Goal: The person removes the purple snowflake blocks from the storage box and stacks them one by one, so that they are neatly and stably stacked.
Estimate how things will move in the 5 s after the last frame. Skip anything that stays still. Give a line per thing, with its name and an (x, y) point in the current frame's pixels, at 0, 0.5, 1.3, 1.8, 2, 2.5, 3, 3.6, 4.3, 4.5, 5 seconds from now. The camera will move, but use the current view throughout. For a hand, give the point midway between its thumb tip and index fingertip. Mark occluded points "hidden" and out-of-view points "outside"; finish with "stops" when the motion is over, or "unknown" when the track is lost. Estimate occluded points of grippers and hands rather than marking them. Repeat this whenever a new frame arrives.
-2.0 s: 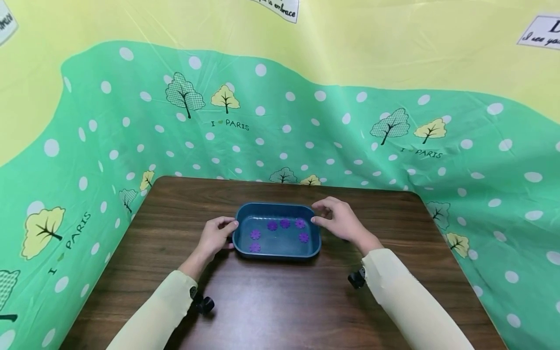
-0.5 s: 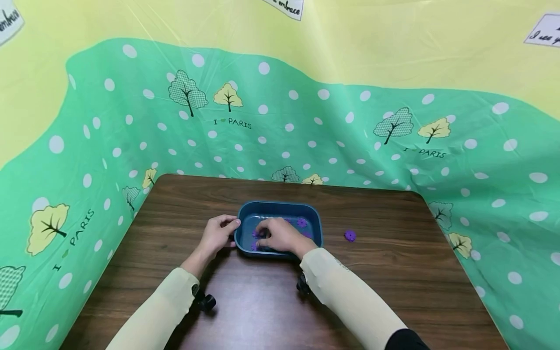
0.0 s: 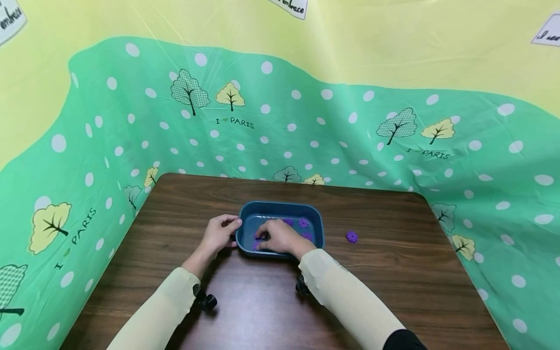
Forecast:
purple snowflake block: (257, 246) (257, 246) (258, 246) (261, 244) (263, 244) (267, 238) (282, 222) (317, 213) (355, 226) (356, 232) (353, 236)
right hand: (263, 244) (264, 243) (266, 245) (272, 242) (274, 241) (275, 235) (293, 220) (331, 211) (370, 225) (372, 229) (368, 234)

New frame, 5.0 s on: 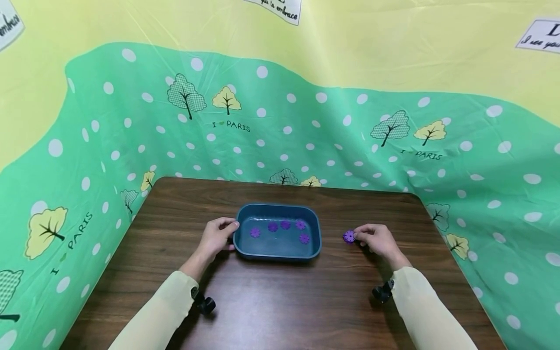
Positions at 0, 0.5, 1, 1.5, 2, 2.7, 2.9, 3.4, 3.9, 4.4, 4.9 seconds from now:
right hand: (364, 235) (364, 236) (363, 227) (352, 218) (323, 210) (279, 217) (273, 220) (263, 229) stops

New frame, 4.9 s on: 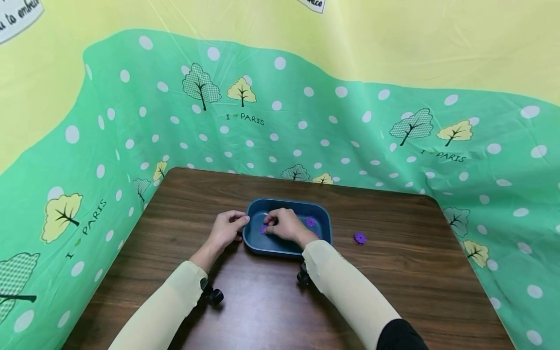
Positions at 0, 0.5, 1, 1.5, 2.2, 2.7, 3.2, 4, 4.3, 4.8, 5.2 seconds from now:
purple snowflake block: (264, 229) (265, 232) (265, 232) (271, 228) (287, 215) (320, 209) (355, 221) (362, 236) stops
right hand: (272, 228) (271, 233) (273, 232) (278, 228) (296, 213) (332, 207) (369, 219) (378, 235) (378, 237) (378, 226) (349, 214)

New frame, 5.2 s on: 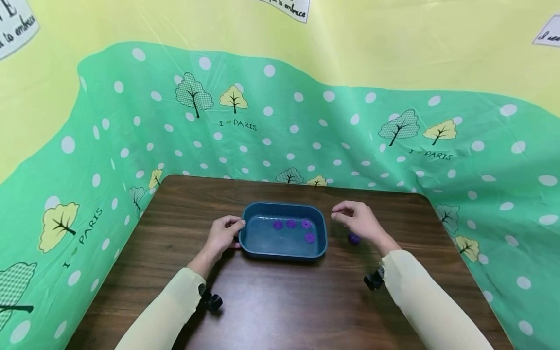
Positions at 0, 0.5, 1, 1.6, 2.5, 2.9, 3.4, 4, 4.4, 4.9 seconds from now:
purple snowflake block: (278, 225) (278, 225) (278, 225) (278, 225) (278, 227) (279, 229) (280, 228) (291, 219) (308, 214) (336, 214)
right hand: (342, 214) (309, 213) (290, 223) (283, 226) (284, 228) (284, 229) (286, 229) (299, 222) (316, 216) (344, 217)

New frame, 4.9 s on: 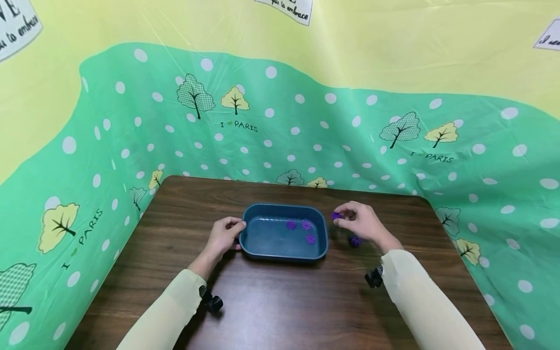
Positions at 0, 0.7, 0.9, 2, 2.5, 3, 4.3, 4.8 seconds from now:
purple snowflake block: (337, 216) (356, 233) (357, 235) stops
right hand: (344, 219) (366, 234) (367, 236) (365, 236) (351, 220) (324, 212) (296, 229) (296, 230)

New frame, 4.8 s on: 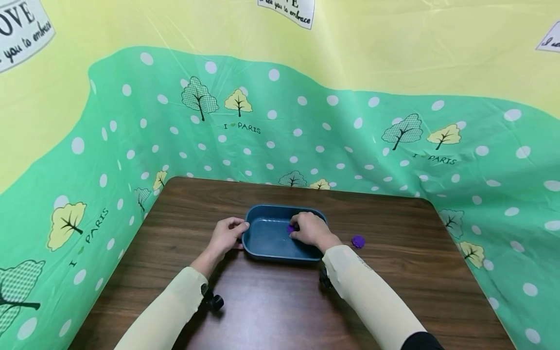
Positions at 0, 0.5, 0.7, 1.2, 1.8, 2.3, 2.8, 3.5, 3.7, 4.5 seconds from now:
purple snowflake block: (291, 229) (291, 230) (290, 231) (292, 232) (297, 225) (307, 224) (325, 221) (355, 232) (358, 236) (359, 239)
right hand: (298, 231) (298, 232) (297, 232) (300, 235) (303, 227) (313, 225) (333, 223) (365, 233) (368, 236) (369, 242)

